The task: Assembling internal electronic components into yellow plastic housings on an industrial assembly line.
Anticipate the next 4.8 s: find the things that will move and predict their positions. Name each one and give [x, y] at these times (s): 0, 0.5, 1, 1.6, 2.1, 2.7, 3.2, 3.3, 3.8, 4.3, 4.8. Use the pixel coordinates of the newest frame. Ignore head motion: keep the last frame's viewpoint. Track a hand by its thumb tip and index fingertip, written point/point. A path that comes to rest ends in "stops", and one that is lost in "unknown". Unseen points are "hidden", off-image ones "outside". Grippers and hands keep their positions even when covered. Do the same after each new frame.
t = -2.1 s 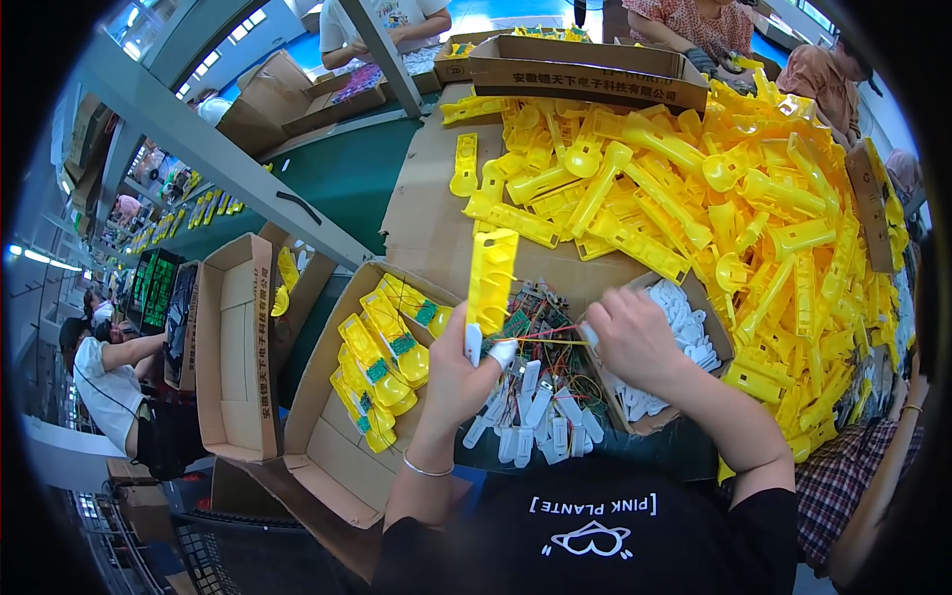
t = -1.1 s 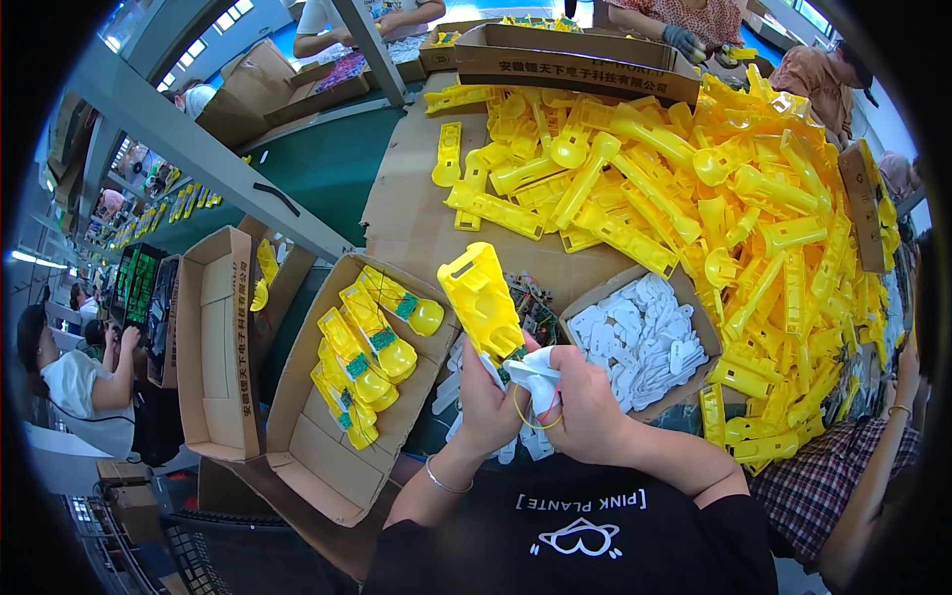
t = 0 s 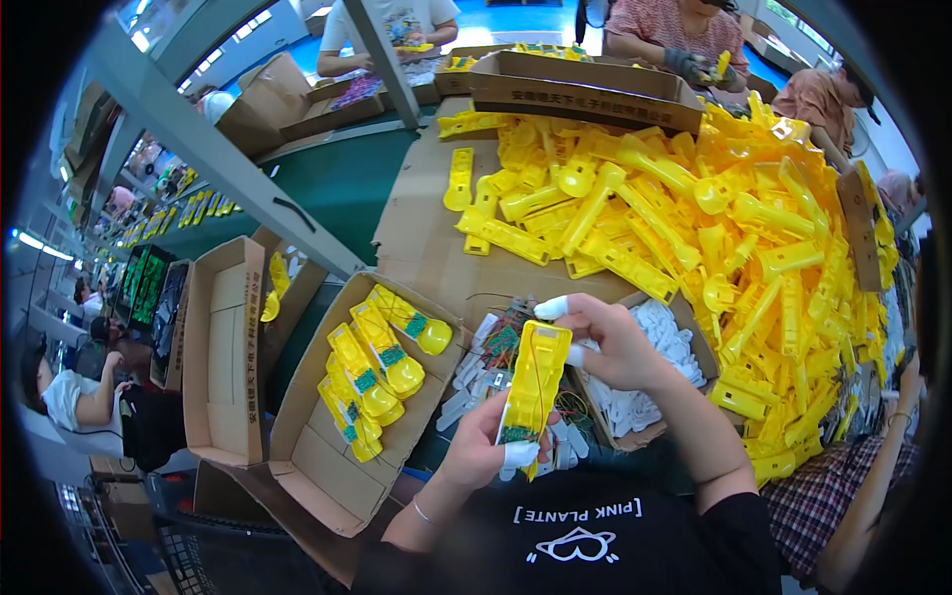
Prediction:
yellow plastic housing: [535, 384] [395, 336] [364, 318] [392, 322] stops
yellow plastic housing: [593, 207] [593, 207] [570, 213] [527, 343] [527, 338] [519, 341] [421, 354] [437, 352] [487, 359] [496, 351] [485, 352]
green circuit board with wires: [516, 434] [411, 380] [378, 339] [404, 338] stops
green circuit board with wires: hidden hidden hidden hidden hidden hidden hidden hidden [551, 383] [567, 367] [553, 363]
small white plastic piece: hidden hidden hidden hidden [623, 339] [528, 381] [437, 383] [451, 382] [489, 385] [488, 384] [484, 393]
left hand: [535, 451]/[541, 385] [428, 386]/[401, 344] [370, 340]/[345, 325] [500, 376]/[538, 361] [548, 395]/[507, 331] [527, 392]/[498, 336] [454, 394]/[440, 353] [463, 395]/[450, 351] [486, 393]/[525, 353] [482, 397]/[529, 355] [486, 395]/[519, 356]
right hand: [562, 352]/[550, 309] [567, 276]/[556, 259] [588, 220]/[575, 202] [636, 344]/[631, 335] [633, 349]/[630, 343] [550, 370]/[548, 355] [581, 409]/[570, 398] [582, 405]/[571, 398] [567, 355]/[565, 347] [565, 376]/[567, 356] [568, 377]/[564, 353]

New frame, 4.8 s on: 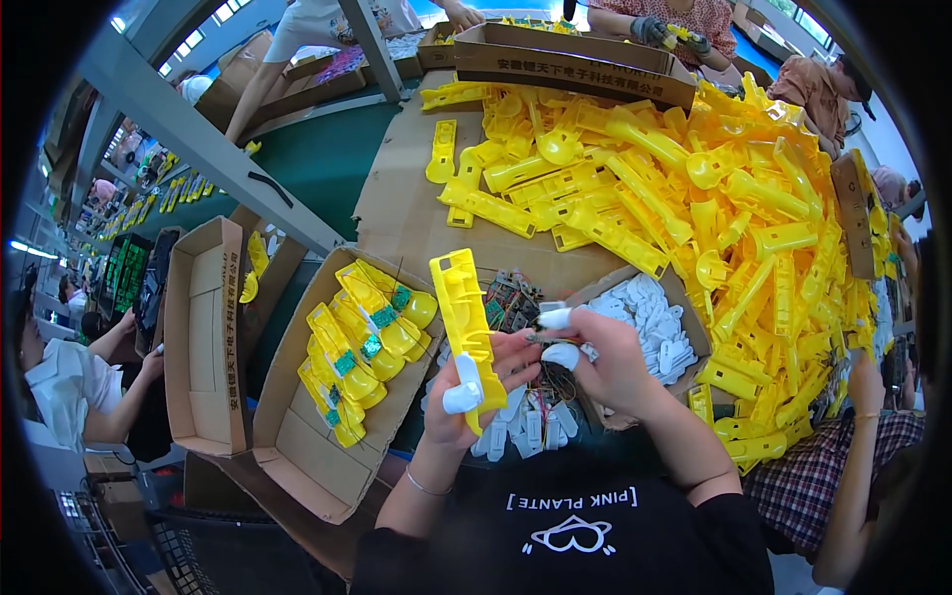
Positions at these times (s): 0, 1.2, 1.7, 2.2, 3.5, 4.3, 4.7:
yellow plastic housing: [466, 327] [477, 315] [492, 308] [487, 304] [457, 294] [486, 280] [478, 285]
green circuit board with wires: [538, 339] [519, 364] [493, 366] [490, 367] [487, 367] [488, 343] [511, 348]
small white plastic piece: [467, 372] [469, 345] [463, 344] hidden hidden [469, 338] [483, 352]
left hand: [469, 374]/[502, 332] [468, 354]/[497, 315] [455, 346]/[496, 320] [457, 354]/[492, 316] [494, 369]/[494, 322] [505, 343]/[490, 300] [532, 353]/[507, 314]
right hand: [555, 353]/[549, 328] [549, 369]/[543, 358] [517, 388]/[513, 371] [518, 382]/[512, 368] [531, 413]/[515, 365] [586, 272]/[594, 266] [525, 378]/[543, 345]

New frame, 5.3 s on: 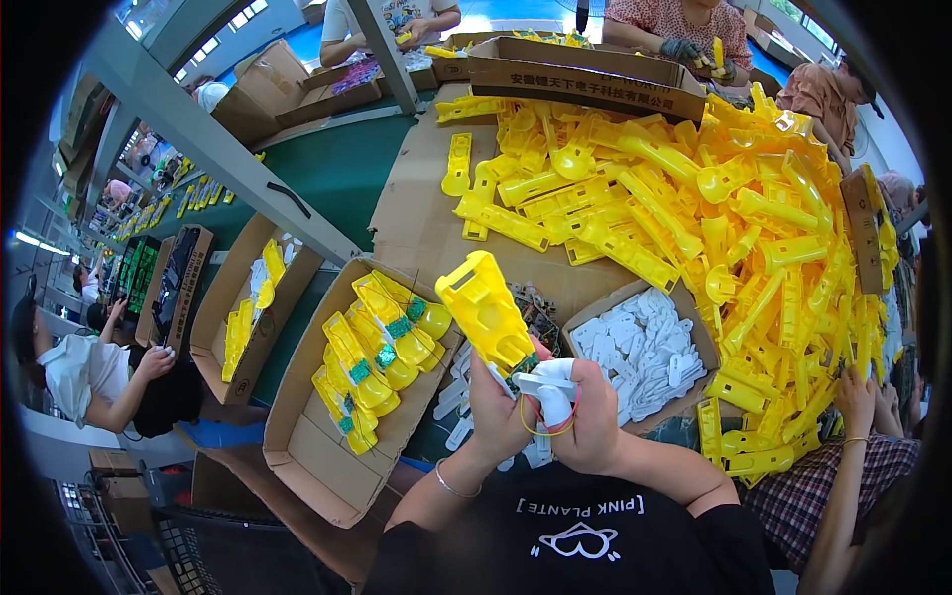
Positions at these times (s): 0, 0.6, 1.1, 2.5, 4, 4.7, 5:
yellow plastic housing: [485, 312] [499, 309] [541, 364] [359, 335] stops
yellow plastic housing: [631, 254] [631, 254] [631, 254] [472, 317] [526, 346] [527, 375] [512, 353]
green circuit board with wires: [522, 369] [521, 367] [529, 418] [373, 346] stops
small white plastic piece: [498, 378] [503, 374] [511, 406] hidden hidden hidden hidden
small white plastic piece: hidden hidden hidden hidden [536, 381] [533, 405] [538, 389]
left hand: [552, 383]/[521, 340] [538, 376]/[510, 338] [549, 426]/[544, 368] [508, 366]/[505, 324] [508, 381]/[528, 355] [539, 405]/[511, 359] [537, 415]/[505, 341]
right hand: [535, 398]/[553, 369] [540, 385]/[553, 357] [584, 331]/[571, 295] [612, 342]/[603, 321] [539, 379]/[541, 362] [561, 393]/[550, 385] [545, 404]/[549, 384]

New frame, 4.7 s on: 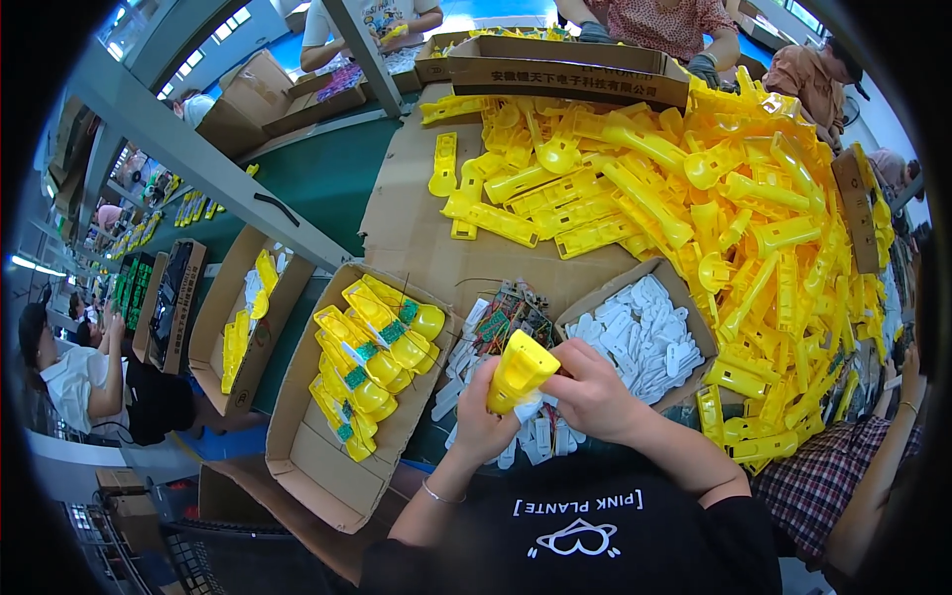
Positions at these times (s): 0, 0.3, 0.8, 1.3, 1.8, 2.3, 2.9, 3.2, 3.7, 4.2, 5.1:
yellow plastic housing: [521, 372] [504, 350] [439, 343] [409, 353] [427, 341] [446, 315] [474, 313] [486, 313] [486, 309] [481, 307] [501, 321]
green circuit board with wires: hidden hidden hidden hidden hidden [538, 343] [509, 364] [496, 378] [491, 371] [492, 369] [513, 384]
small white plastic piece: [530, 402] [534, 385] [459, 374] [433, 378] [451, 364] [478, 364] [474, 355] [468, 358] hidden hidden [485, 382]
left hand: [536, 401]/[505, 356] [534, 412]/[499, 339] [470, 386]/[447, 332] [441, 383]/[430, 346] [460, 371]/[450, 338] [488, 372]/[476, 314] [475, 360]/[492, 314] [458, 358]/[492, 320] [460, 362]/[496, 324] [462, 365]/[492, 322] [520, 388]/[515, 350]
right hand: [557, 388]/[545, 381] [541, 400]/[544, 379] [560, 334]/[553, 328] [542, 358]/[540, 348] [538, 301]/[543, 293] [552, 346]/[547, 323] [525, 362]/[529, 346] [515, 367]/[519, 356] [528, 365]/[519, 354] [521, 383]/[518, 365] [538, 387]/[540, 357]

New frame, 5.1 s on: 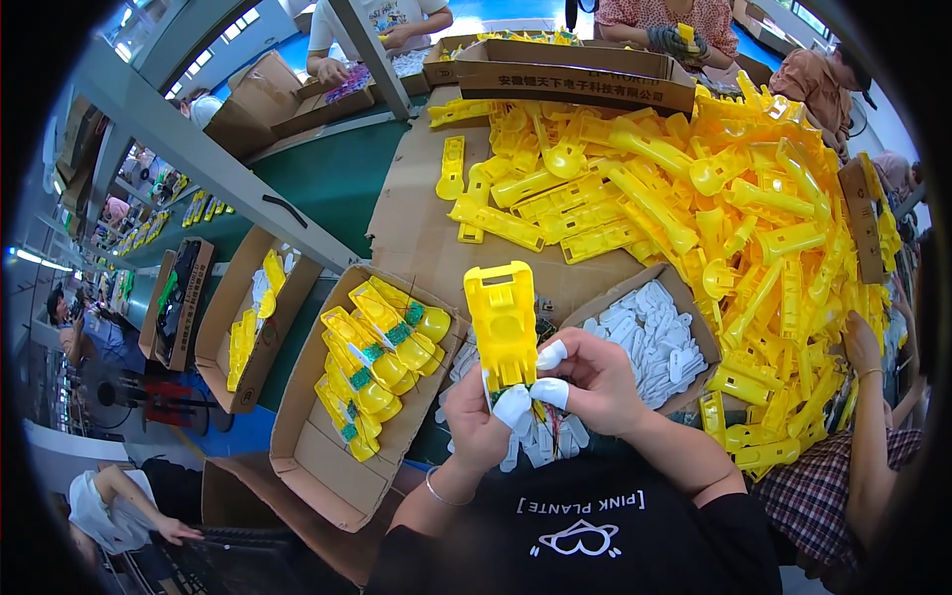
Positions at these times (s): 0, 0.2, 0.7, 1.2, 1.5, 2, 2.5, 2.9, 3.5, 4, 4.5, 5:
yellow plastic housing: [503, 327] [492, 323] [472, 287] [494, 316] [484, 324] [486, 318] [512, 339] [532, 357] [505, 386] [334, 411] stops
yellow plastic housing: [599, 239] [599, 239] [599, 239] [599, 239] [599, 239] [599, 239] [599, 239] [599, 239] [599, 239] [582, 238] [500, 313] [501, 322]
green circuit board with wires: [513, 390] [503, 392] [477, 355] [518, 380] [515, 378] [505, 374] [512, 385] [518, 415] [499, 442] [411, 435] [342, 424] [342, 424]
small white plastic piece: [486, 387] [478, 387] [459, 350] [494, 381] [496, 387] [482, 369] [490, 366] [500, 402] hidden hidden hidden hidden
left hand: [521, 393]/[516, 356] [506, 384]/[505, 345] [493, 365]/[468, 302] [530, 383]/[517, 344] [533, 382]/[512, 350] [527, 388]/[514, 345] [473, 374]/[525, 341] [531, 433]/[532, 363] [506, 449]/[513, 391] [329, 405]/[301, 391] [533, 377]/[518, 333] [541, 397]/[505, 323]
right hand: [539, 392]/[541, 363] [547, 382]/[529, 341] [603, 357]/[592, 346] [538, 405]/[549, 372] [532, 414]/[542, 383] [574, 366]/[571, 347] [594, 316]/[596, 311] [577, 329]/[556, 300] [519, 388]/[507, 348] [590, 249]/[588, 242] [617, 338]/[608, 320] [646, 347]/[641, 332]

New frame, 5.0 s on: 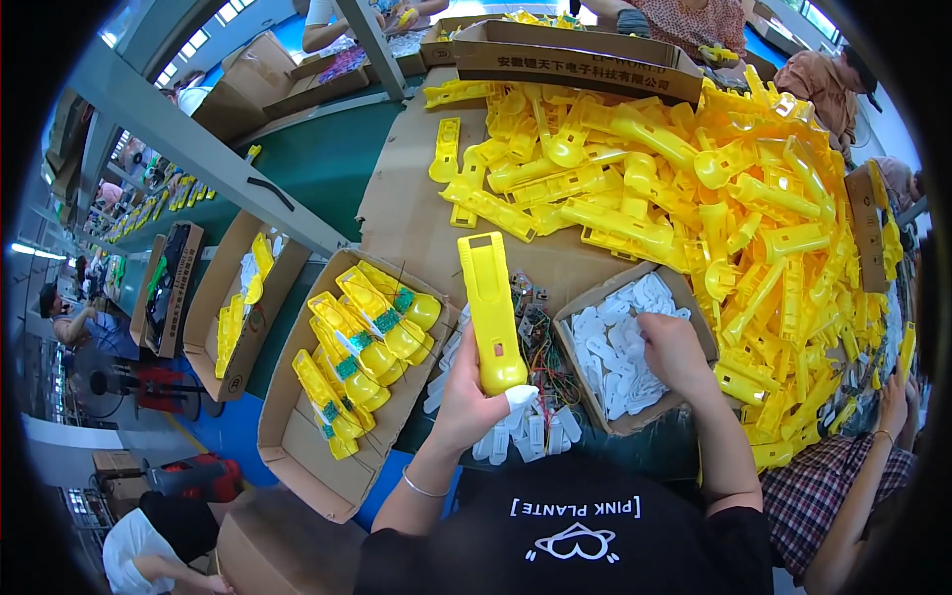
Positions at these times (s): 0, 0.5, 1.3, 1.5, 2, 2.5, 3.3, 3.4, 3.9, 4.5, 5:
yellow plastic housing: [492, 312] [506, 338] [349, 332] [383, 343] [415, 342] [442, 346] [478, 319] [477, 318] [487, 316] [492, 317] [516, 329]
green circuit board with wires: hidden hidden hidden hidden [486, 365] [530, 355] [485, 376] [483, 377] [493, 379] [496, 378] [518, 395]
small white plastic piece: hidden [529, 367] [378, 358] [410, 366] [428, 368] [470, 388] [460, 367] [460, 365] [475, 365] [479, 364] [493, 388]
left hand: [533, 391]/[497, 313] [539, 398]/[517, 335] [395, 364]/[386, 324] [420, 371]/[416, 347] [439, 380]/[457, 351] [485, 396]/[483, 355] [460, 368]/[492, 328] [456, 367]/[491, 330] [469, 372]/[485, 324] [474, 374]/[496, 335] [526, 399]/[519, 348]
right hand: [642, 341]/[638, 326] [535, 376]/[544, 349] [527, 330]/[529, 313] [501, 370]/[495, 359] [513, 382]/[515, 360] [545, 359]/[544, 338] [509, 375]/[516, 365] [511, 380]/[511, 367] [519, 396]/[514, 374] [525, 399]/[520, 380] [551, 390]/[557, 359]

